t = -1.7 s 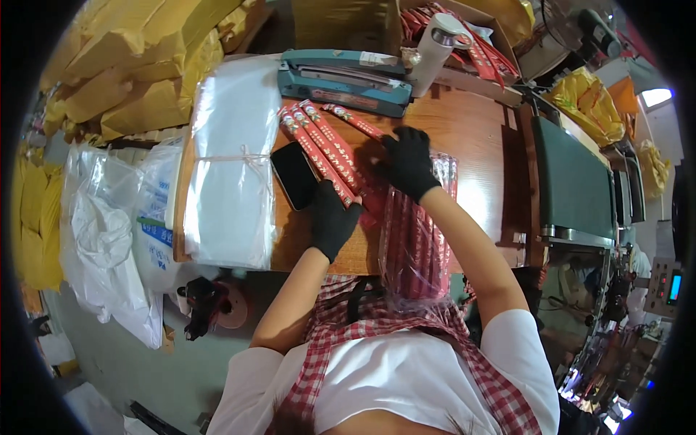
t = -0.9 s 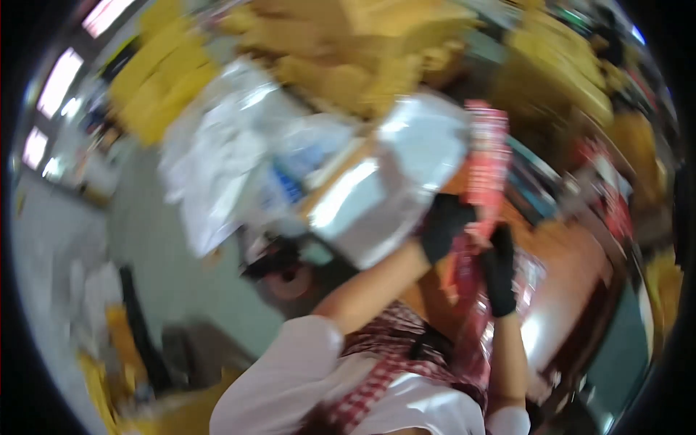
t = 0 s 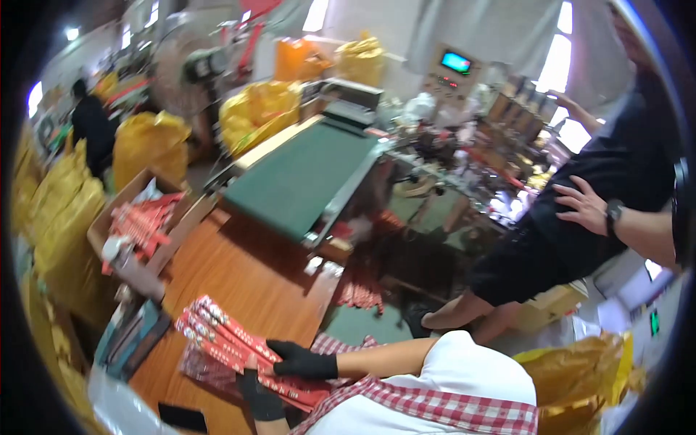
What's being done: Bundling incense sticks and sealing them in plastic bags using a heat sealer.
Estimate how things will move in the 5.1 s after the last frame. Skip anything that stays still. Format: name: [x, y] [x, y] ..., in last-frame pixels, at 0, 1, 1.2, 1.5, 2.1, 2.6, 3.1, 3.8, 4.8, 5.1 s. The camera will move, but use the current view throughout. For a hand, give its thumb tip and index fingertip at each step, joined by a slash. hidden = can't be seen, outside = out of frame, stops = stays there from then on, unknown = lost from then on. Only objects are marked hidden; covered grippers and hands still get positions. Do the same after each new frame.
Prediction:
bunch of red incense packets: [246, 350] [257, 331] [252, 346] [259, 346] [260, 354] [255, 358] [249, 361] [248, 365] [247, 363] [253, 361]
left hand: [251, 357]/[246, 342] [256, 349]/[251, 336] [255, 356]/[249, 342] [262, 363]/[254, 349] [261, 378]/[256, 359] [262, 384]/[253, 362] [256, 384]/[251, 365] [253, 384]/[249, 366] [262, 384]/[259, 366] [252, 377]/[261, 362]
right hand: [267, 366]/[259, 342] [280, 332]/[270, 319] [272, 344]/[261, 332] [282, 349]/[273, 339] [285, 350]/[273, 341] [276, 360]/[262, 341] [273, 364]/[256, 344] [267, 354]/[258, 348] [261, 369]/[250, 347] [266, 375]/[250, 344]

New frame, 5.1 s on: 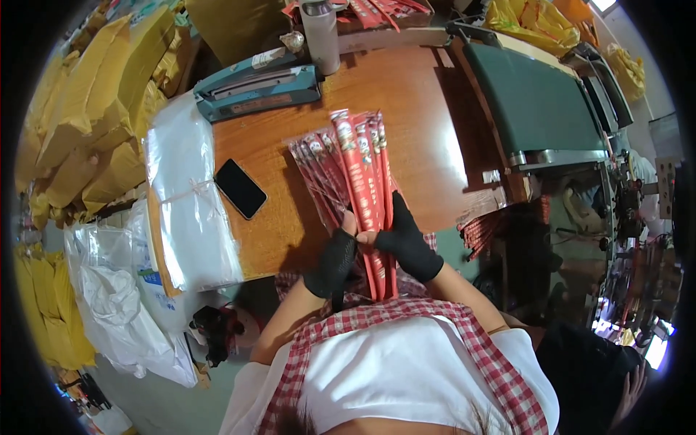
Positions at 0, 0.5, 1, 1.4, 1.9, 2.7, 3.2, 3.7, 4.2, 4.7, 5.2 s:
clear plastic bag of red incense packets: [328, 187] [357, 188] [368, 197] [363, 189] [359, 191] [316, 173] [304, 168] stops
bunch of red incense packets: [368, 201] [426, 251] [409, 253] [404, 251] [369, 234] hidden hidden hidden hidden hidden hidden
bunch of red incense packets: hidden hidden hidden hidden hidden hidden outside [406, 129] [387, 185] [351, 187] [293, 209]
left hand: [352, 215]/[370, 207] [371, 243]/[364, 234] [359, 228]/[355, 232] [352, 221]/[351, 224] [348, 230]/[345, 233] [361, 229]/[354, 208] [346, 234]/[346, 203] [372, 126]/[366, 111] [389, 191]/[392, 173] [361, 192]/[367, 177] [306, 210]/[311, 194]
right hand: [370, 227]/[380, 184] [448, 294]/[436, 243] [425, 293]/[429, 267] [416, 292]/[414, 259] [379, 285]/[365, 254] [354, 2]/outside outside [417, 161]/[416, 151] [399, 213]/[391, 204] [358, 217]/[359, 196] [365, 1]/outside

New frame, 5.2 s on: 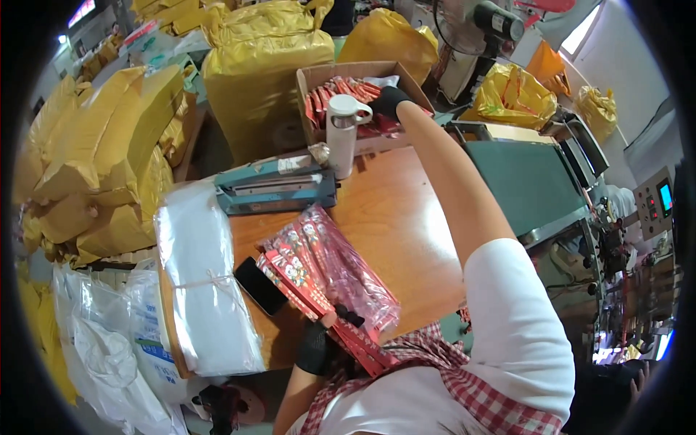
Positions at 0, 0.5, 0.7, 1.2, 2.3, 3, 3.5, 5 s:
clear plastic bag of red incense packets: [337, 272] [337, 272] [337, 272] [348, 286] [350, 295] [355, 319] [388, 291] [393, 291]
bunch of red incense packets: [320, 310] [324, 281] [352, 277] [440, 282] [362, 288] hidden hidden hidden
single red incense packet: hidden [417, 146] [391, 233] hidden hidden hidden hidden hidden
left hand: [334, 311]/[335, 295] [334, 280]/[338, 271] [360, 282]/[360, 270] [391, 336]/[382, 316] [375, 317]/[370, 313] [351, 380]/[345, 378] [312, 262]/[324, 249] [322, 239]/[321, 235]
right hand: [377, 102]/[386, 95] [428, 179]/[431, 173] [404, 297]/[408, 279] [438, 332]/[450, 311] [382, 335]/[384, 318] [405, 353]/[408, 349] [422, 224]/[425, 195] [375, 272]/[381, 252]

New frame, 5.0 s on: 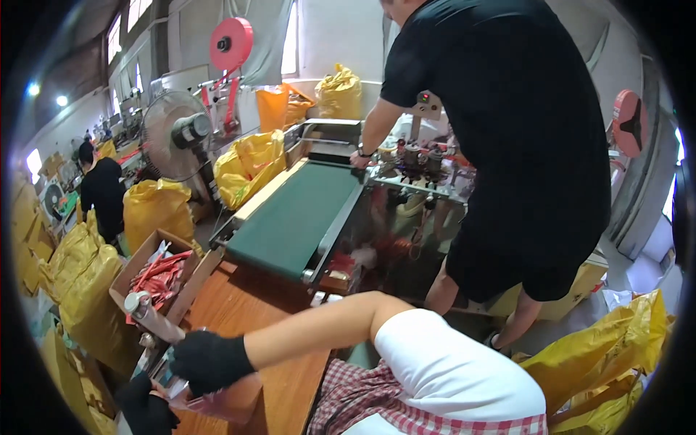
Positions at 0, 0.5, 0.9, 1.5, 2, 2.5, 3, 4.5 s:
clear plastic bag of red incense packets: [215, 394] outside [217, 405] [236, 407] [223, 417] [221, 419] [226, 423] [236, 419]
teal heat sealer: [161, 368] [161, 368] [161, 368] [161, 368] [144, 391] [150, 388] [150, 393] [170, 392]
left hand: [153, 394]/[154, 393] [229, 419]/[190, 411] [202, 406]/[195, 398] [204, 399]/[208, 394] [182, 403]/[187, 398] [170, 404]/[177, 398] [181, 408]/[190, 403] [256, 414]/[219, 405]
right hand: [192, 392]/[187, 379] [183, 420]/[184, 410] [128, 341]/[135, 336] [150, 351]/[144, 344] [165, 350]/[158, 344] [179, 353]/[165, 339] [179, 356]/[164, 335] [136, 323]/[119, 298]

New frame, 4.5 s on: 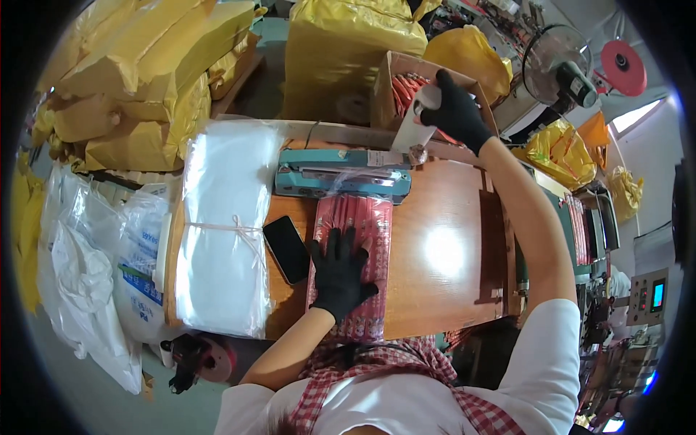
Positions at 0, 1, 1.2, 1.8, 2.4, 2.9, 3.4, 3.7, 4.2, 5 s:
white water bottle: [416, 122] [359, 92] [364, 90] [406, 24] [398, 45] [411, 43] [400, 44] [404, 44] [381, 46] [358, 87]
right hand: [420, 113]/[434, 80] [361, 71]/[368, 51] [361, 68]/[371, 48] outside [407, 31]/[411, 13] [400, 64]/[404, 55] [399, 53]/[416, 40] [407, 21]/[413, 25] [372, 15]/[373, 18] [367, 72]/[371, 64]

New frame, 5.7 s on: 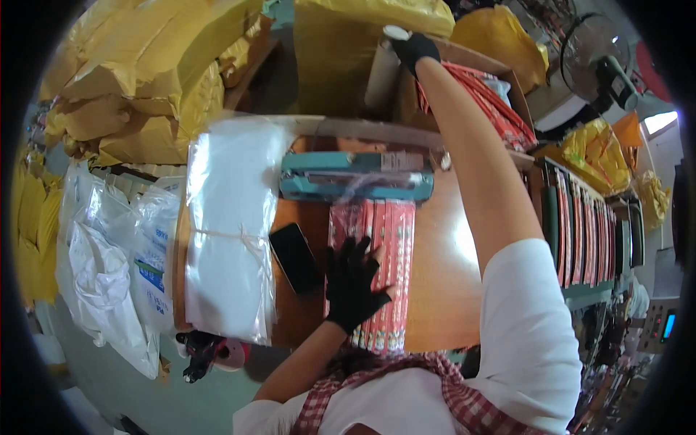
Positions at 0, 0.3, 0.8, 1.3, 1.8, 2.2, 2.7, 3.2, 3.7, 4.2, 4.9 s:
clear plastic bag of red incense packets: [370, 270] [370, 270] [386, 297] [416, 324] [374, 289] [385, 281] [385, 281] [373, 289] [354, 283] stops
left hand: [390, 289]/[377, 248] [383, 277]/[362, 241] [385, 308]/[363, 272] [411, 384]/[383, 328] [339, 316]/[320, 293] [255, 352]/[245, 348] [192, 315]/[178, 312] [354, 289]/[345, 262] [370, 233]/[353, 196] [387, 303]/[382, 269] [377, 275]/[378, 245]
right hand: [380, 39]/[395, 37] [387, 126]/[411, 96] [392, 326]/[414, 285] [406, 372]/[422, 327] [413, 284]/[420, 280] [426, 284]/[428, 283] [429, 303]/[430, 299] [420, 313]/[426, 314] [462, 275]/[478, 260] [452, 193]/[453, 186] [451, 285]/[457, 274]

